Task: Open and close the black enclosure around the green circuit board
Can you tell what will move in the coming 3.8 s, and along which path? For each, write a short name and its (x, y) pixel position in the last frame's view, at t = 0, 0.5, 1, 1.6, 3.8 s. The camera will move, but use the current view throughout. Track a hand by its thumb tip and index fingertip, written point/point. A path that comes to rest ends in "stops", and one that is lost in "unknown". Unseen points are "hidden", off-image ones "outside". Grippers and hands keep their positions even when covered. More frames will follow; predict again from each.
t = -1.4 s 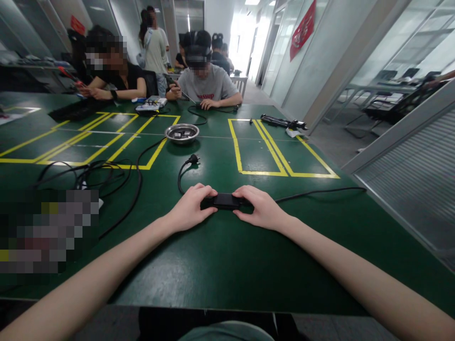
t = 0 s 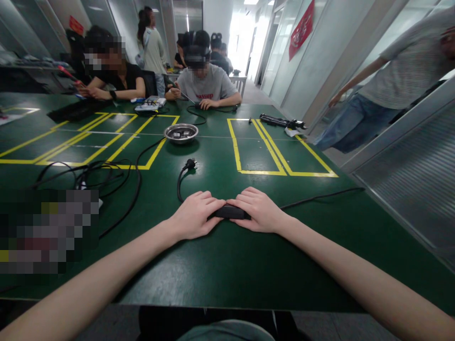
black enclosure top cover: (229, 209) (229, 210) (229, 211) (229, 210) (314, 167)
black enclosure bottom shell: (229, 216) (229, 217) (229, 218) (229, 219) (312, 172)
left hand: (221, 216)/(225, 207) (226, 218)/(226, 206) (225, 219)/(228, 207) (229, 223)/(228, 207) (217, 208)/(224, 194)
right hand: (230, 219)/(226, 207) (230, 219)/(224, 209) (231, 221)/(226, 209) (234, 222)/(233, 212) (302, 169)/(310, 167)

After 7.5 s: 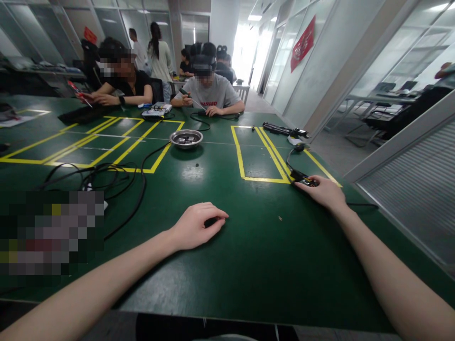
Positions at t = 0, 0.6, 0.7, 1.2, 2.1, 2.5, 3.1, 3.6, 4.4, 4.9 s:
black enclosure top cover: (297, 175) (222, 223) (223, 222) (225, 194) (220, 192) (220, 193) (228, 201) (227, 198) (225, 194) (226, 193)
black enclosure bottom shell: hidden (239, 244) (240, 242) (245, 238) (232, 237) (231, 237) (229, 228) stops
green circuit board with power cord: (309, 182) (242, 226) (243, 223) (244, 214) (240, 217) (231, 217) (226, 214) (224, 212) stops
left hand: (223, 222)/(229, 221) (231, 237)/(238, 216) (230, 236)/(237, 211) (234, 239)/(234, 203) (214, 231)/(224, 203) (219, 232)/(225, 200) (218, 219)/(226, 208) (220, 225)/(226, 201) (226, 227)/(226, 196) (209, 208)/(209, 208)
right hand: (290, 182)/(300, 184) (234, 238)/(228, 223) (236, 233)/(229, 218) (242, 218)/(236, 212) (250, 219)/(247, 211) (242, 217)/(243, 218) (236, 217)/(238, 218) (236, 213)/(238, 214) stops

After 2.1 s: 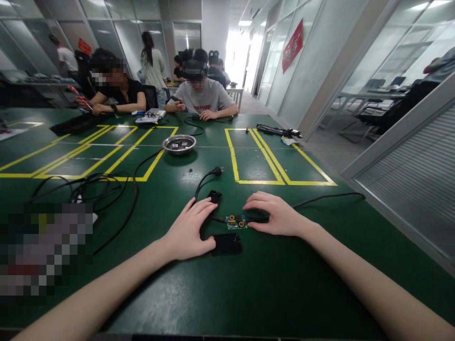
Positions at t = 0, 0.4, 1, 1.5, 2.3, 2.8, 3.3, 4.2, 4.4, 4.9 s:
black enclosure top cover: (214, 198) (213, 199) (223, 206) (221, 203) (219, 199) stops
black enclosure bottom shell: (227, 244) (226, 244) (223, 235) (224, 234) (223, 236) (223, 238) (223, 238) (222, 233) stops
green circuit board with power cord: (236, 222) (227, 222) (222, 220) (220, 218) (220, 216) (220, 215) (221, 234) (222, 228) stops
left hand: (209, 238)/(219, 209) (214, 239)/(219, 206) (213, 226)/(221, 214) (216, 232)/(221, 206) (221, 234)/(221, 201) (203, 214)/(204, 214) (202, 233)/(210, 231) (209, 228)/(210, 231) stops
right hand: (245, 224)/(242, 216) (237, 222)/(239, 223) (231, 222)/(234, 223) (231, 218)/(234, 219) (231, 218)/(234, 218) (232, 217)/(234, 219) (236, 233)/(235, 235) (234, 229)/(232, 229) (235, 229)/(232, 229) (237, 228)/(240, 232)

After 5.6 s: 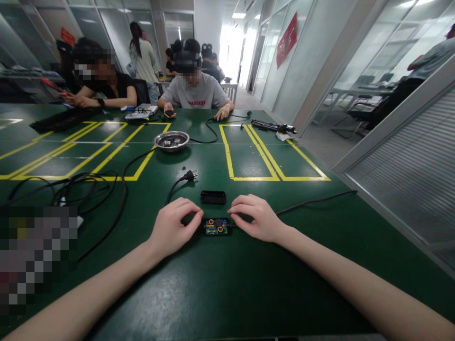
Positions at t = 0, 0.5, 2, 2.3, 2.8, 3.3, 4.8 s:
black enclosure top cover: (213, 197) (215, 207) (217, 213) (217, 212) (218, 219) (216, 225) (219, 225)
left hand: (201, 213)/(202, 216) (201, 212)/(204, 214) (202, 215)/(202, 209) (201, 216)/(202, 210) (199, 226)/(210, 212) (205, 237)/(212, 222) (216, 234)/(214, 225)
right hand: (233, 215)/(229, 217) (229, 213)/(227, 213) (230, 215)/(225, 208) (230, 216)/(226, 208) (231, 224)/(227, 217) (232, 234)/(228, 229) (222, 234)/(217, 224)

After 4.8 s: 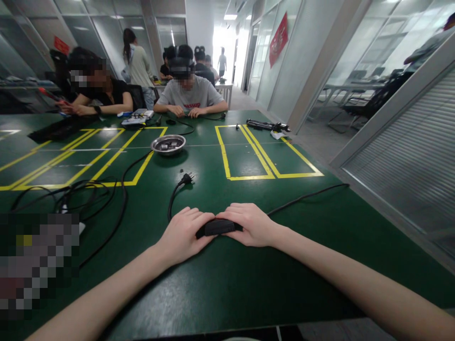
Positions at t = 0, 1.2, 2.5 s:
right hand: (222, 233)/(216, 224) (225, 234)/(219, 233) (222, 234)/(217, 226)

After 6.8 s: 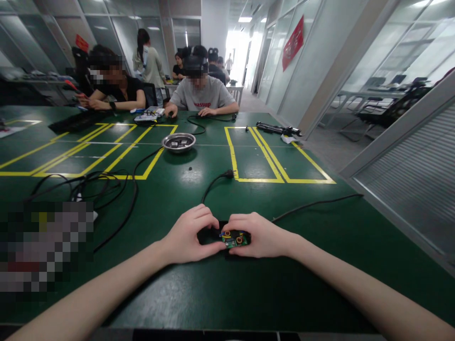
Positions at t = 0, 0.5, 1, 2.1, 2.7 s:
black enclosure top cover: (220, 226) (224, 217) (223, 211) (222, 204) (222, 203)
black enclosure bottom shell: (238, 253) (240, 255) (235, 257) (231, 238) (227, 233)
green circuit board with power cord: (235, 239) (235, 231) (232, 231) (224, 218) (224, 216)
left hand: (225, 243)/(218, 233) (225, 255)/(223, 228) (218, 243)/(217, 227) (209, 220)/(209, 220) (208, 216)/(208, 217)
right hand: (230, 252)/(222, 237) (231, 243)/(223, 229) (234, 249)/(223, 222) (231, 227)/(226, 208) (226, 225)/(226, 203)

